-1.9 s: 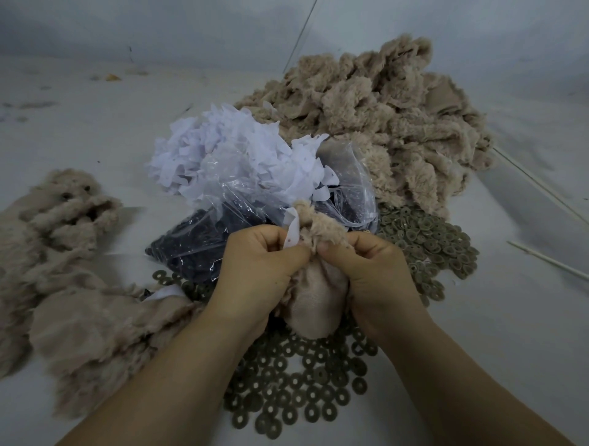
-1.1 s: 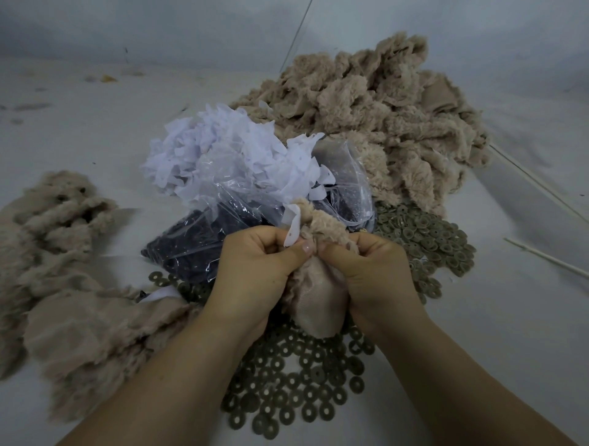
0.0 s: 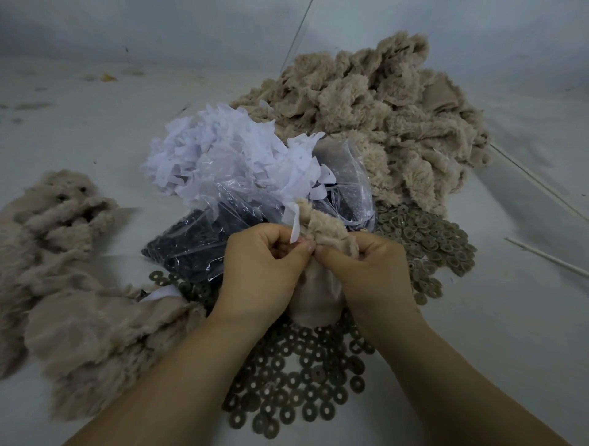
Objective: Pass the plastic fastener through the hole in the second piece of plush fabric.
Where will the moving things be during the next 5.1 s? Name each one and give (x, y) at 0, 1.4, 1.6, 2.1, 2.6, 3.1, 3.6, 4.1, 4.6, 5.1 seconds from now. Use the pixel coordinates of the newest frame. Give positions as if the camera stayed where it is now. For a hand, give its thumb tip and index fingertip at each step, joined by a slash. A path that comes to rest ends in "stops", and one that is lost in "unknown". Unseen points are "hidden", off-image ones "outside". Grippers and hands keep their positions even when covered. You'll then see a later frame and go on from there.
left hand: (308, 241)/(310, 249) (311, 243)/(309, 235) (312, 246)/(309, 236) (307, 245)/(304, 228) (316, 244)/(308, 238) (320, 250)/(313, 243) (310, 240)/(307, 241) (309, 241)/(310, 237) (316, 240)/(315, 239) (324, 244)/(318, 245)
right hand: (316, 245)/(321, 252) (316, 246)/(311, 242) (315, 247)/(310, 246) (314, 246)/(300, 235) (319, 240)/(294, 238) (323, 242)/(295, 244) (328, 229)/(291, 240) (331, 247)/(309, 249) (325, 243)/(311, 236) (324, 240)/(320, 239)

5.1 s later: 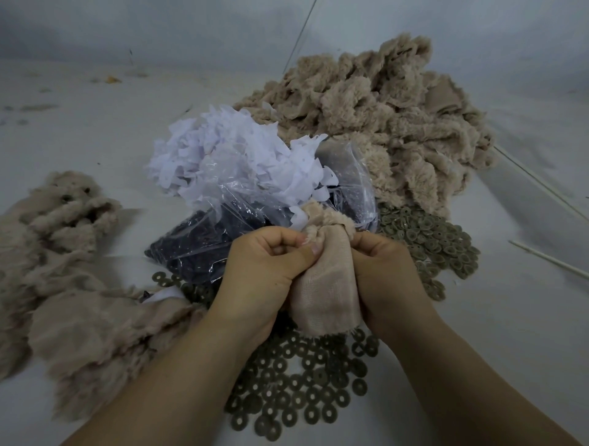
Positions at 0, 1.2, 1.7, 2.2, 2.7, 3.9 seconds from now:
left hand: (327, 246)/(320, 247) (309, 251)/(307, 256) (287, 242)/(285, 220) (318, 248)/(318, 251) (322, 253)/(326, 254) (322, 259)/(329, 252)
right hand: (326, 241)/(323, 241) (322, 242)/(316, 240) (326, 245)/(319, 245) (316, 254)/(333, 275) (321, 245)/(340, 271) (320, 248)/(320, 254)

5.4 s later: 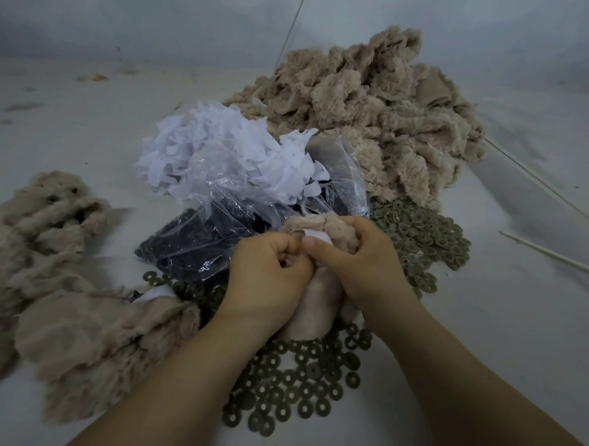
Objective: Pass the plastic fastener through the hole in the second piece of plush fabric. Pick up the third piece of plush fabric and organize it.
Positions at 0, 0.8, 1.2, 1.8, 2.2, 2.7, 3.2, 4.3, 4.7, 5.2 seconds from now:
tan plush fabric piece with white patch: (318, 278) (313, 270) (308, 264) (310, 276) (301, 280) (299, 276) (302, 275) (315, 273) (311, 269) (309, 269)
black plastic fastener: hidden (300, 237) (295, 234) (311, 250) hidden hidden hidden (309, 240) (307, 241) (306, 244)
left hand: (310, 249)/(312, 266) (293, 234)/(299, 245) (288, 230)/(289, 240) (303, 246)/(301, 252) (295, 247)/(295, 252) (296, 233)/(297, 241) (302, 234)/(297, 243) (315, 246)/(308, 249) (305, 239)/(313, 234) (304, 242)/(301, 238)
right hand: (304, 239)/(319, 231) (343, 248)/(343, 252) (348, 307)/(352, 294) (319, 232)/(312, 223) (315, 239)/(303, 227) (307, 241)/(301, 220) (313, 234)/(307, 225) (309, 240)/(312, 236) (309, 241)/(309, 240) (306, 245)/(307, 244)

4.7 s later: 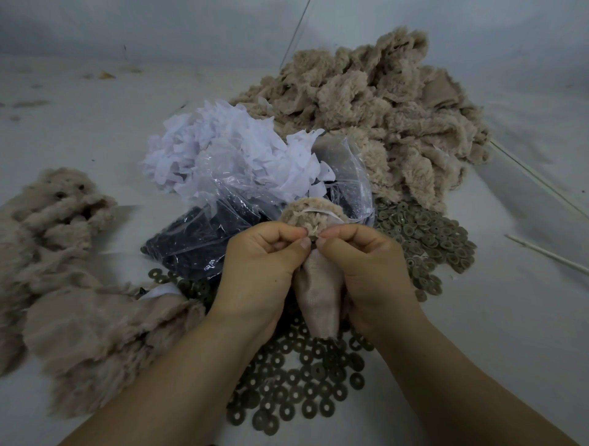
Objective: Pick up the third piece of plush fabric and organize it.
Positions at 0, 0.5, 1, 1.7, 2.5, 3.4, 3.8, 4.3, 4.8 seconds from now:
tan plush fabric piece with white patch: (317, 269) (314, 269) (312, 272) (322, 275) (315, 279) (97, 296) stops
tan plush fabric piece with white patch: (422, 176) (422, 176) (422, 176) (422, 176) (422, 176) (422, 176) (423, 157) (425, 113) (371, 221)
black plastic fastener: (313, 241) (312, 244) (309, 252) (303, 259) (297, 267) hidden hidden hidden hidden
olive plastic washer: (313, 243) (312, 246) (309, 252) (304, 260) (298, 268) hidden hidden hidden hidden
left hand: (311, 239)/(319, 234) (309, 242)/(307, 238) (306, 249)/(302, 241) (296, 250)/(303, 243) (300, 224)/(306, 240) (212, 278)/(226, 270) (304, 258)/(317, 262) (329, 251)/(345, 232) (339, 205)/(307, 140)
right hand: (315, 242)/(315, 240) (312, 245)/(314, 244) (309, 250)/(314, 254) (340, 221)/(321, 226) (339, 215)/(304, 224) (320, 218)/(312, 226) (385, 198)/(390, 174) (437, 121)/(450, 113) (367, 185)/(335, 192)

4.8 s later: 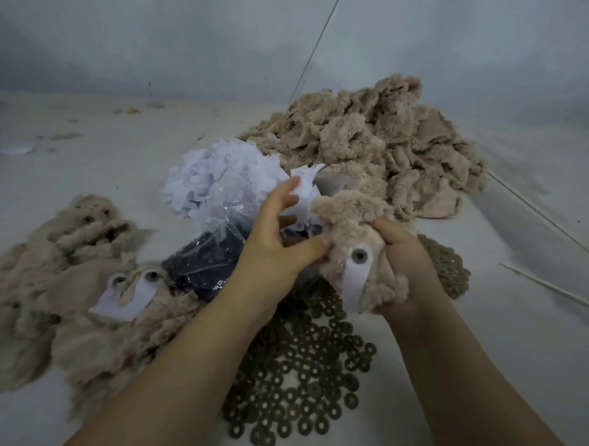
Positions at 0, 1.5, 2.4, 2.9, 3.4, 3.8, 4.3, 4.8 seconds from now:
tan plush fabric piece with white patch: (359, 250) (325, 246) (289, 273) (302, 286) (314, 285) (312, 292) (306, 296) (305, 295)
left hand: (333, 235)/(306, 177) (314, 229)/(320, 220) (295, 235)/(283, 201) (308, 252)/(307, 237) (309, 243)/(299, 257) (294, 245)/(310, 256) (290, 245)/(294, 267) (293, 251)/(300, 270)
right hand: (361, 216)/(331, 223) (314, 265)/(320, 247) (308, 256)/(302, 248) (314, 257)/(302, 249) (311, 254)/(306, 250) (312, 254)/(323, 248) (306, 260)/(286, 263) (306, 265)/(286, 261)

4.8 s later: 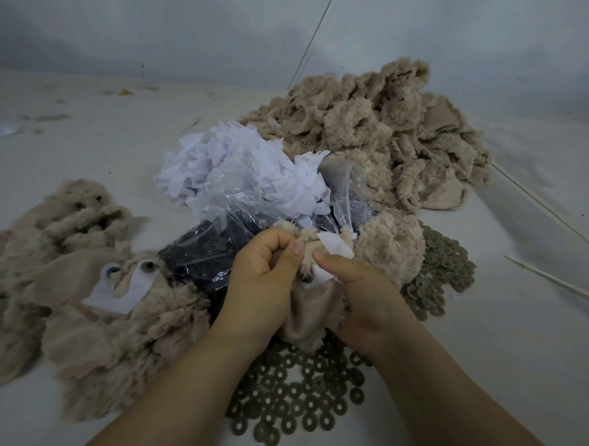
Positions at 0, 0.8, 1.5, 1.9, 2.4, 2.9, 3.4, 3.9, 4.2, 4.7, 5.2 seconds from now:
right hand: (312, 256)/(289, 252) (314, 252)/(303, 245) (310, 253)/(289, 242) (312, 252)/(290, 241) (312, 257)/(289, 244) (316, 256)/(296, 241) (310, 250)/(292, 240) (309, 256)/(292, 244) (309, 257)/(290, 249) (309, 258)/(291, 252) (306, 252)/(284, 254)

